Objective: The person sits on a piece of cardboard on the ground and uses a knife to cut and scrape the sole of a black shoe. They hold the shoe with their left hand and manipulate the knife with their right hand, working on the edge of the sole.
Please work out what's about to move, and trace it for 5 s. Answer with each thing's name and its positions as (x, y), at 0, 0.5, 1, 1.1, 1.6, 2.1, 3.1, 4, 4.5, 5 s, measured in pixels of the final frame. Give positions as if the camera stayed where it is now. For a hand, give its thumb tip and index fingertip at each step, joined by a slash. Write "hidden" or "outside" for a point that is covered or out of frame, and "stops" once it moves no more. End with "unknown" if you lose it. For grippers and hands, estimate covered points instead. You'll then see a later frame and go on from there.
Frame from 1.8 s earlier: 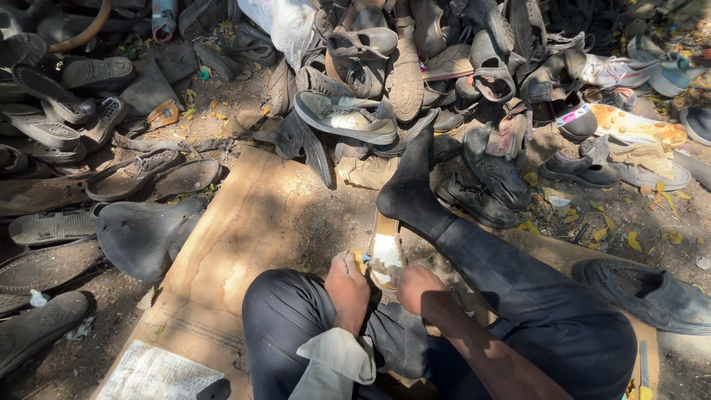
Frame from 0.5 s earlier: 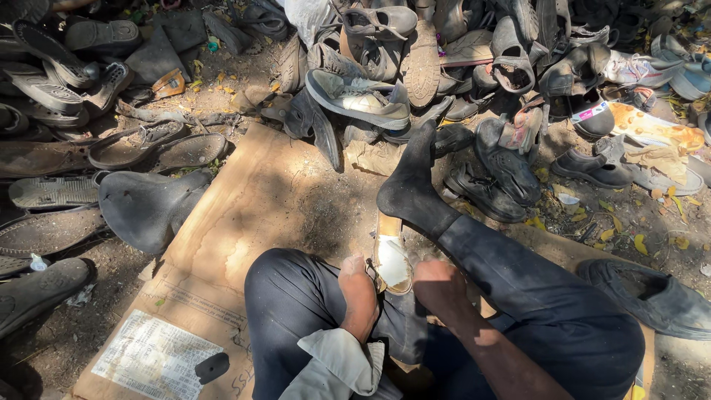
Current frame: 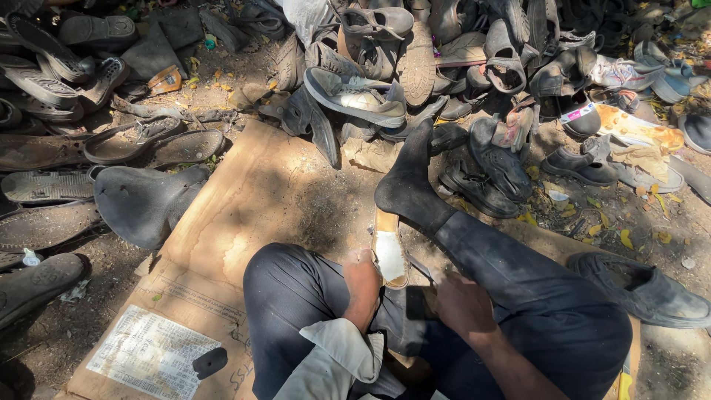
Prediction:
yellow-handled knife: (423, 271) hidden hidden hidden (410, 269) (420, 266) (408, 267) (400, 260) (420, 270) (413, 284)
yellow-brown sole scrap: (367, 258) (376, 287) (395, 340) (360, 314) (334, 235) stops
large white sole piece: (389, 256) (389, 256) (389, 256) (389, 256) (389, 256) (389, 256) (389, 256) (376, 246) (382, 267) (397, 265)
left hand: (365, 248)/(372, 250) (357, 263)/(366, 265) (375, 307)/(382, 314) (347, 293)/(353, 292) (391, 259)/(369, 236) (384, 259)/(364, 235) (372, 256)/(366, 231) (362, 232)/(359, 223) (376, 245)/(382, 242) (395, 274)/(396, 266)
right hand: (440, 292)/(431, 274) (406, 278)/(406, 272) (378, 264)/(410, 245) (382, 266)/(409, 248) (402, 272)/(404, 270) (430, 274)/(430, 274) (418, 272)/(413, 268) (413, 266)/(399, 250) (434, 279)/(427, 266) (395, 280)/(397, 277)

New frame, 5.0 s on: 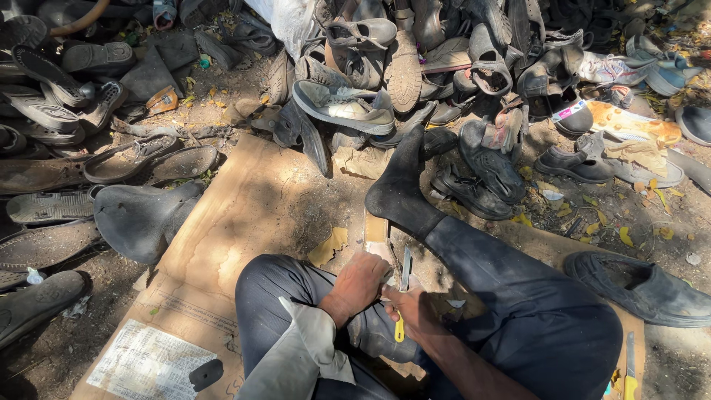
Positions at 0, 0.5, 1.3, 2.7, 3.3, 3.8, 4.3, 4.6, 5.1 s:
tan and white shoe sole: (378, 247) (372, 251) (367, 258) (391, 247) (388, 245) (390, 250) (378, 250) (374, 256) (375, 259)
yellow-handled knife: (403, 291) (391, 290) (389, 276) (423, 256) (423, 249) (426, 252) (416, 286) (400, 288) (417, 311)
large white sole piece: (383, 272) (365, 296) (311, 324) (665, 396) stops
left hand: (383, 281)/(384, 273) (358, 295)/(358, 291) (292, 335)/(288, 338) (411, 288)/(403, 281) (401, 278)/(403, 274) (413, 277)/(408, 274) (390, 298)/(386, 288) (387, 304)/(385, 287) (392, 312)/(391, 293)
right hand: (385, 287)/(388, 284) (372, 290)/(373, 273) (373, 275)/(372, 279) (415, 265)/(417, 271) (412, 262)/(415, 271) (417, 263)/(419, 264) (427, 296)/(419, 298) (405, 293)/(414, 300) (408, 297)/(416, 316)

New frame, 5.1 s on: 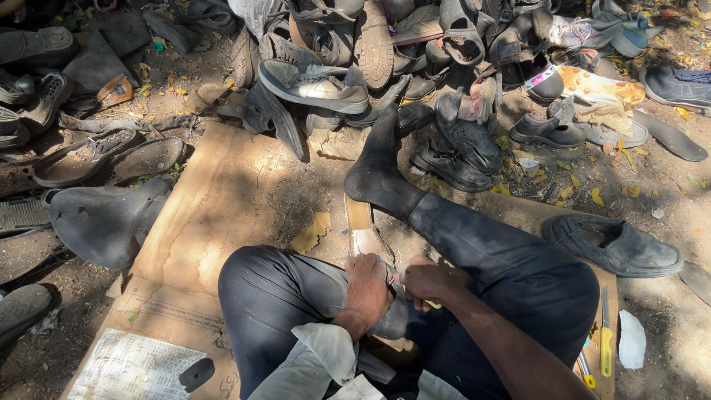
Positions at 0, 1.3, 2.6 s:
yellow-handled knife: (409, 287) (406, 300) (386, 282)
small white sole piece: hidden (391, 271) (310, 224)
left hand: (385, 290)/(383, 272) (385, 277)/(391, 265) (354, 241)/(338, 231)
right hand: (399, 273)/(408, 292) (402, 299)/(398, 308) (375, 286)/(378, 282)

